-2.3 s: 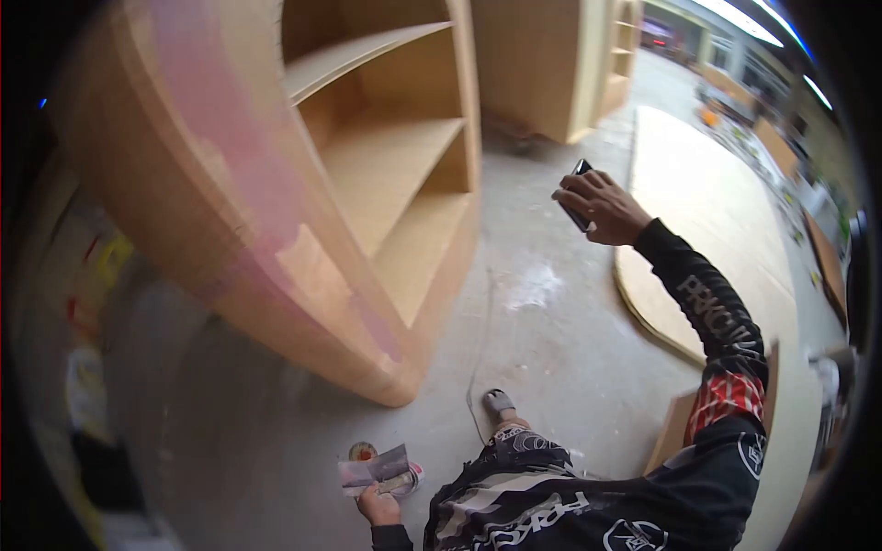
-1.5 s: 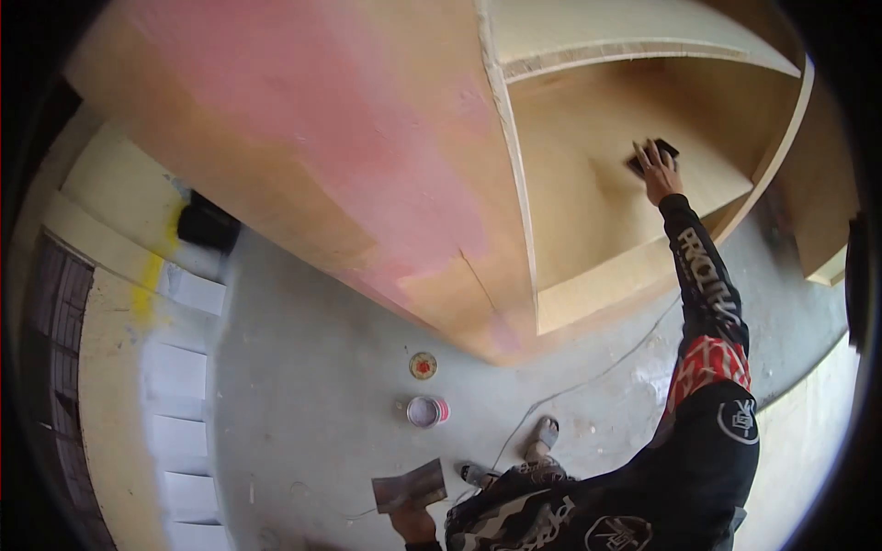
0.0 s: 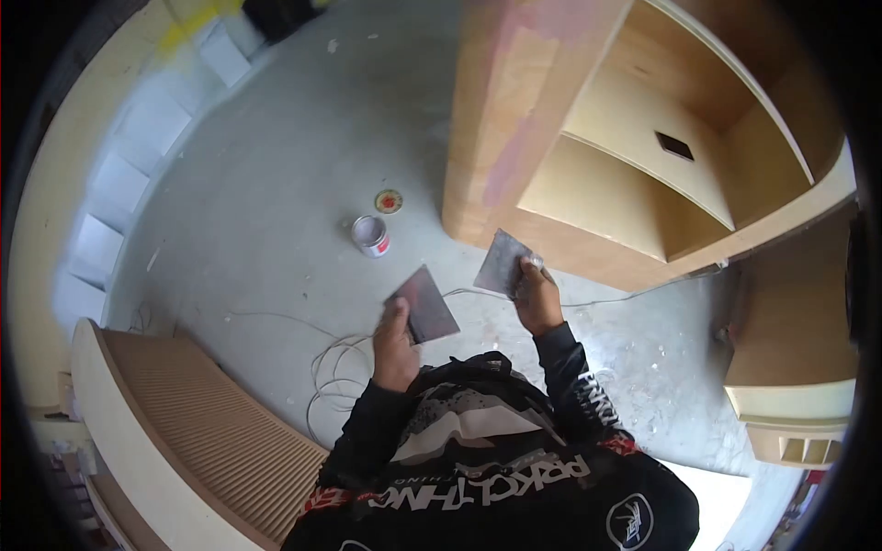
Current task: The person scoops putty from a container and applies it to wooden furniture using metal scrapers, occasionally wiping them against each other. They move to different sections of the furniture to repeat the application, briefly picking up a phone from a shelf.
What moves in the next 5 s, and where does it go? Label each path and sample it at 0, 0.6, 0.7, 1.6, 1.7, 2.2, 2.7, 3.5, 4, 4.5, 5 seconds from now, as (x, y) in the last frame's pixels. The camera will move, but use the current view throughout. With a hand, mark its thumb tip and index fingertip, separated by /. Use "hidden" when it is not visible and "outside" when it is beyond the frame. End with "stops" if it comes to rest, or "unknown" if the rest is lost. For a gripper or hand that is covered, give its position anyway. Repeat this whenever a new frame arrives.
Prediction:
wide metal scraper: (423, 306) (566, 282) (603, 307) (586, 299) (598, 313) (593, 287) (591, 309) (612, 316) (518, 306) (512, 339) (497, 316)
metal scraper: (504, 264) (595, 324) (623, 310) (613, 300) (638, 277) (603, 323) (635, 292) (615, 318) (600, 335) hidden hidden
left hand: (401, 302)/(412, 292) (569, 292)/(576, 270) (588, 325)/(611, 304) (574, 323)/(594, 297) (581, 336)/(606, 312) (587, 313)/(594, 283) (582, 330)/(595, 303) (581, 345)/(613, 330) (525, 313)/(532, 318) (492, 328)/(496, 325) (475, 320)/(479, 311)
right hand: (520, 261)/(513, 254) (618, 309)/(605, 319) (646, 312)/(633, 318) (641, 287)/(624, 300) (663, 279)/(644, 288) (625, 304)/(612, 317) (653, 288)/(641, 296) (585, 312)/(583, 330) (600, 353)/(609, 343) (590, 329)/(594, 309) (576, 351)/(572, 329)

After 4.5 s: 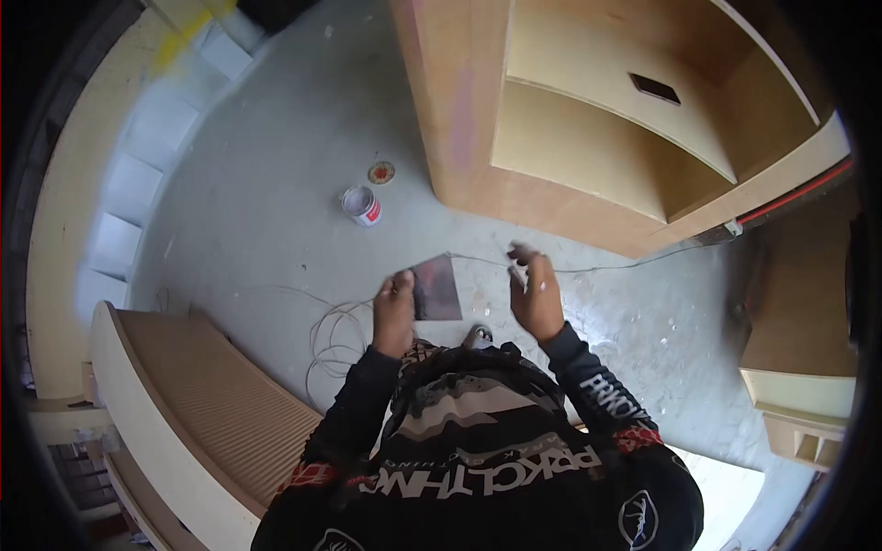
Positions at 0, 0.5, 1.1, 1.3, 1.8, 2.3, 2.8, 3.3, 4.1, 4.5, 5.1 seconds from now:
wide metal scraper: (433, 288) (412, 263) (406, 255) (414, 259) (419, 292) (454, 306) (493, 257) (439, 257) (325, 256) (292, 236) (327, 182)
metal scraper: hidden hidden (473, 252) (445, 281) (499, 232) (469, 243) hidden hidden hidden (372, 226) (351, 193)
left hand: (406, 275)/(417, 274) (386, 267)/(394, 259) (376, 254)/(387, 245) (391, 260)/(402, 251) (394, 265)/(406, 271) (431, 280)/(440, 297) (483, 298)/(493, 281) (438, 271)/(446, 271) (310, 236)/(333, 231) (284, 232)/(294, 228) (317, 183)/(323, 186)
right hand: (513, 277)/(511, 252) (495, 302)/(480, 274) (485, 270)/(478, 249) (460, 295)/(449, 275) (510, 246)/(498, 228) (479, 257)/(474, 242) (494, 258)/(491, 282) (507, 297)/(516, 296) (431, 264)/(426, 269) (381, 218)/(380, 223) (350, 193)/(353, 196)

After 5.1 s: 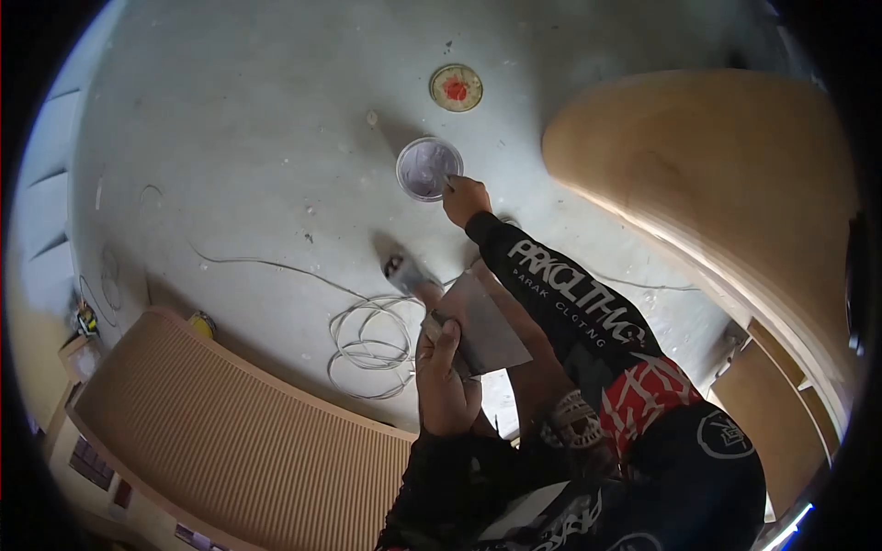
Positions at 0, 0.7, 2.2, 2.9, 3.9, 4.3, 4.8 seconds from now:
wide metal scraper: (478, 325) (422, 242) (479, 173) (434, 237) (645, 500) outside outside
metal scraper: (445, 180) (450, 181) (519, 188) (501, 95) (698, 489) outside outside
left hand: (445, 326)/(453, 309) (416, 253)/(400, 236) (450, 141)/(464, 144) (409, 227)/(425, 214) (610, 513)/(652, 475) outside outside
right hand: (444, 185)/(447, 185) (458, 183)/(459, 183) (505, 224)/(508, 201) (497, 103)/(491, 90) (695, 499)/(706, 496) outside outside

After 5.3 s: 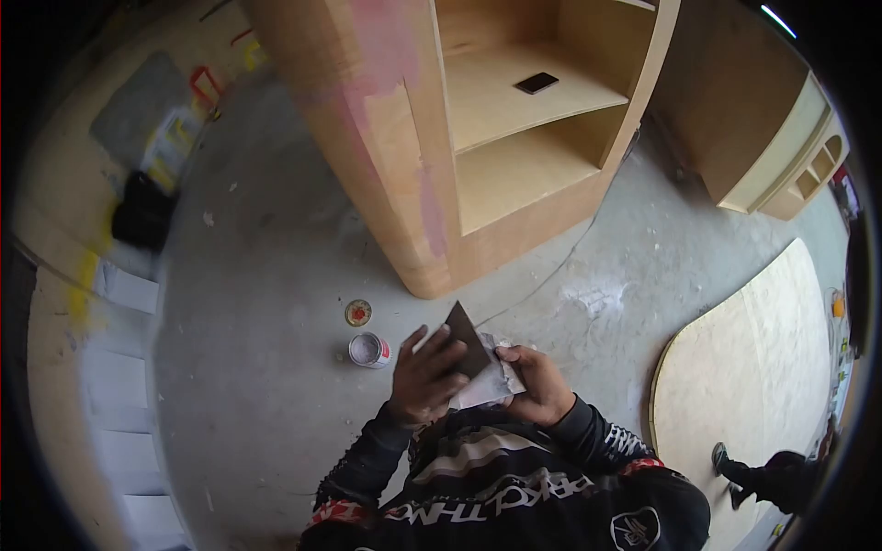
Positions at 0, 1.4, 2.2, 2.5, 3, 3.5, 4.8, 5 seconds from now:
wide metal scraper: (463, 344) (432, 376) (450, 399) (428, 376) (434, 383) (434, 374) (413, 359) (424, 360)
metal scraper: (491, 377) (450, 360) (484, 350) (460, 369) (475, 370) (464, 365) (477, 347) (471, 327)
left hand: (464, 384)/(463, 372) (407, 370)/(424, 351) (420, 381)/(440, 371) (404, 371)/(423, 350) (407, 369)/(419, 347) (412, 366)/(433, 344) (392, 351)/(409, 326) (397, 349)/(410, 327)
right hand: (507, 348)/(490, 349) (495, 385)/(450, 383) (504, 371)/(499, 345) (490, 394)/(457, 388) (503, 387)/(463, 382) (506, 389)/(467, 380) (509, 349)/(473, 346) (503, 346)/(463, 345)

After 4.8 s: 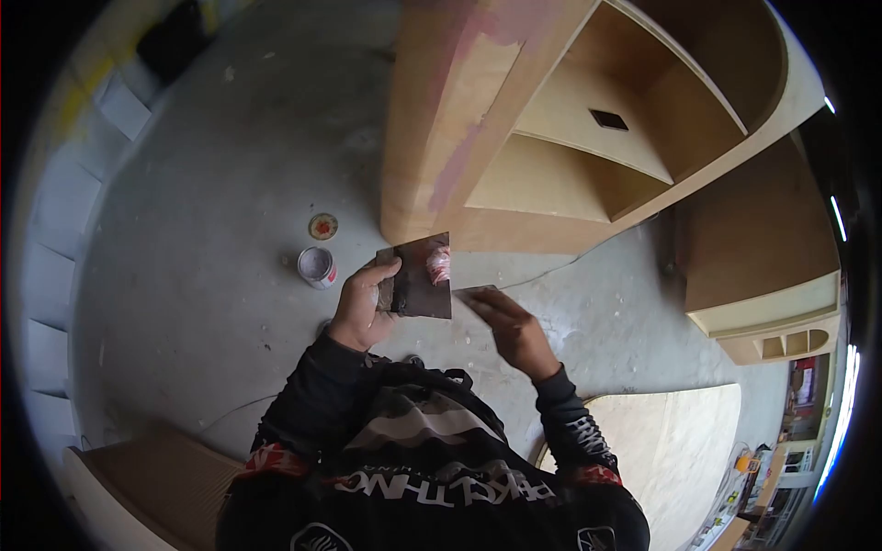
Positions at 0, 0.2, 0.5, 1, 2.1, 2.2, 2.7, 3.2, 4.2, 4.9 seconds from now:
wide metal scraper: (418, 277) (428, 284) (431, 292) (409, 266) (414, 261) (479, 285) (449, 290) (426, 288) (431, 269) (421, 274)
metal scraper: (475, 299) (500, 272) (479, 290) (472, 312) (484, 303) (477, 344) (475, 312) (476, 302) (477, 307) (470, 303)
left hand: (402, 258)/(428, 243) (409, 258)/(430, 244) (419, 263)/(436, 252) (380, 256)/(401, 241) (403, 288)/(413, 261) (454, 335)/(468, 315) (434, 287)/(454, 269) (409, 271)/(429, 256) (412, 267)/(429, 255) (390, 257)/(410, 240)
right hand: (501, 317)/(474, 296) (516, 306)/(489, 283) (500, 323)/(468, 301) (489, 339)/(479, 309) (516, 322)/(512, 302) (509, 322)/(490, 311) (494, 358)/(476, 341) (498, 343)/(468, 319) (494, 328)/(496, 301) (483, 318)/(470, 292)

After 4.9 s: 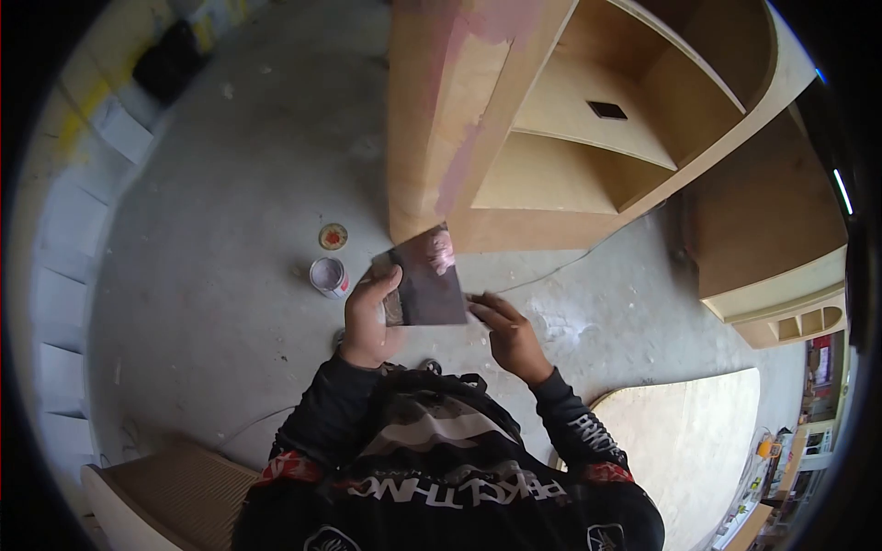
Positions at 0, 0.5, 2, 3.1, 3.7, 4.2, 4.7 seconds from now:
wide metal scraper: (423, 281) (474, 305) (440, 298) (437, 292) (494, 301) (456, 284) (419, 274)
metal scraper: (475, 306) (548, 314) (475, 299) (476, 299) (527, 332) (476, 307) (482, 271)
left hand: (391, 266)/(411, 248) (449, 330)/(462, 315) (423, 279)/(453, 270) (425, 279)/(448, 259) (476, 349)/(489, 328) (438, 282)/(463, 270) (402, 254)/(418, 243)
right hand: (490, 320)/(475, 295) (581, 316)/(555, 291) (488, 336)/(469, 314) (491, 337)/(470, 314) (539, 324)/(526, 311) (492, 347)/(473, 329) (509, 307)/(479, 286)

